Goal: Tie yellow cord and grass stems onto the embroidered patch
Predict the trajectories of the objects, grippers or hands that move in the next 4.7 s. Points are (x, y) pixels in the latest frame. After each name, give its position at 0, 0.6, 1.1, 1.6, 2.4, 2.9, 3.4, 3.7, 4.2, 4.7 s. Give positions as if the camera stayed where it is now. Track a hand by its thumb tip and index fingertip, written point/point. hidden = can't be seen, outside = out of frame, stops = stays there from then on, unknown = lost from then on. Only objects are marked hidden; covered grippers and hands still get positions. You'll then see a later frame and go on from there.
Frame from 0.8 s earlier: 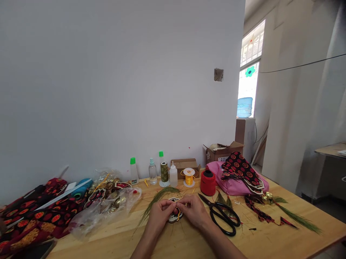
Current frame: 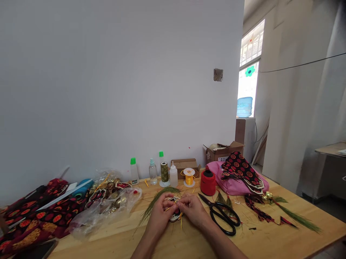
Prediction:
embroidered patch with white border: (174, 210) (174, 210) (176, 209) (175, 208) (172, 211) (172, 212) (174, 209) (173, 206) (173, 205) (174, 203)
left hand: (178, 204)/(174, 197) (180, 206)/(180, 205) (182, 206)/(182, 205) (179, 203)/(179, 205) (178, 206)/(178, 211) (178, 208)/(179, 213) (178, 205)/(180, 207) (177, 202)/(179, 203) (175, 197)/(175, 203) (176, 199)/(175, 204)
right hand: (178, 203)/(176, 211) (179, 197)/(181, 203) (184, 190)/(185, 195) (189, 187)/(188, 192) (177, 208)/(176, 209) (180, 207)/(178, 209) (181, 201)/(178, 204) (179, 200)/(177, 203) (179, 202)/(176, 206) (180, 199)/(178, 202)

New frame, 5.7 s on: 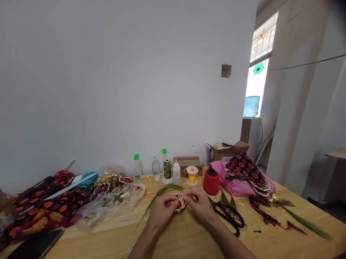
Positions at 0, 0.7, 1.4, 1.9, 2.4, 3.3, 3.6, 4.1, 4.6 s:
length of yellow cord: (181, 201) (181, 199) (182, 203) (182, 203) (182, 204) (180, 207) (181, 208) (180, 210) (178, 206)
left hand: (179, 200)/(181, 202) (180, 197)/(183, 200) (182, 199)/(187, 199) (183, 198)/(187, 197) (183, 200)/(187, 198) (181, 203)/(184, 205) (182, 204)/(185, 210) (182, 204)/(183, 208) (178, 200)/(180, 203)
right hand: (185, 197)/(183, 200) (186, 195)/(184, 199) (186, 199)/(186, 204) (186, 198)/(187, 205) (185, 196)/(186, 201) (183, 198)/(183, 203) (186, 199)/(185, 203) (184, 200)/(184, 204) (189, 195)/(185, 189)

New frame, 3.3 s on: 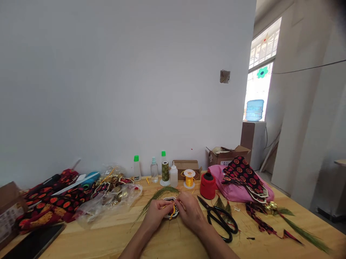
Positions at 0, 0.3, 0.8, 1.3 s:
right hand: (177, 201)/(177, 206) (180, 202)/(179, 205) (178, 202)/(178, 206) (183, 198)/(179, 191)

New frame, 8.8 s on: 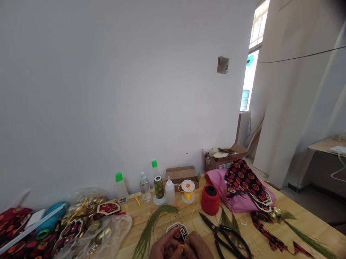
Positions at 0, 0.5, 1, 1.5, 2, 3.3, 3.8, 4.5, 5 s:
embroidered patch with white border: (177, 235) (179, 241) (179, 240) (180, 240) (183, 244) (172, 239) (172, 241) (172, 244) (172, 234)
length of yellow cord: hidden (184, 247) (185, 247) (186, 248) (188, 249) (174, 232) (174, 237) (172, 236) (176, 239)

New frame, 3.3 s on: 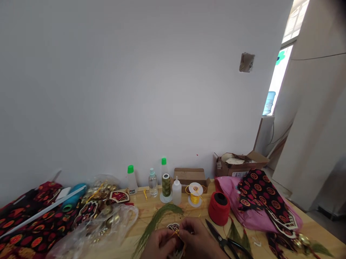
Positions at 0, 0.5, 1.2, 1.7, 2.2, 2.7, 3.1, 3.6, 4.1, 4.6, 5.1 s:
embroidered patch with white border: (175, 238) (175, 240) (174, 243) (175, 234) (175, 238) (171, 248) (154, 245) (156, 244) (168, 249) (170, 249) (167, 251)
length of yellow cord: (177, 233) (177, 238) (176, 236) (180, 240) (180, 241) (178, 244) (176, 242) (175, 241) (175, 239) stops
left hand: (179, 236)/(181, 239) (181, 238)/(180, 245) (177, 236)/(181, 248) (176, 240)/(181, 249) (175, 235)/(178, 245) (172, 233)/(173, 248) (174, 236)/(174, 249) (173, 237)/(175, 251) (176, 238)/(180, 246) (179, 238)/(180, 256) (177, 237)/(180, 233)
right hand: (180, 231)/(181, 233) (180, 236)/(180, 239) (177, 233)/(174, 239) (183, 237)/(179, 239) (182, 232)/(180, 236) (179, 240)/(177, 244) (176, 240)/(172, 246) (178, 236)/(177, 243) (177, 235)/(177, 239) stops

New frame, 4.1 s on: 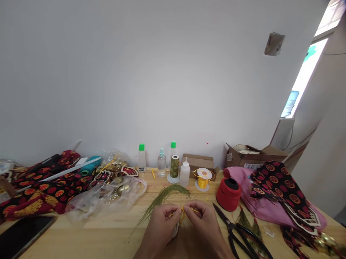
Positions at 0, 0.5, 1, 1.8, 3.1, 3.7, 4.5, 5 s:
left hand: (183, 209)/(186, 218) (186, 208)/(186, 225) (184, 208)/(187, 207) (181, 206)/(183, 206) (185, 209)/(187, 206) (183, 209)/(184, 213) (184, 209)/(185, 217) (182, 207)/(183, 217)
right hand: (184, 206)/(183, 210) (187, 205)/(185, 210) (187, 206)/(184, 209) (182, 210)/(179, 215) (189, 205)/(188, 214) (193, 205)/(189, 208) (181, 213)/(178, 208) (181, 215)/(178, 208)

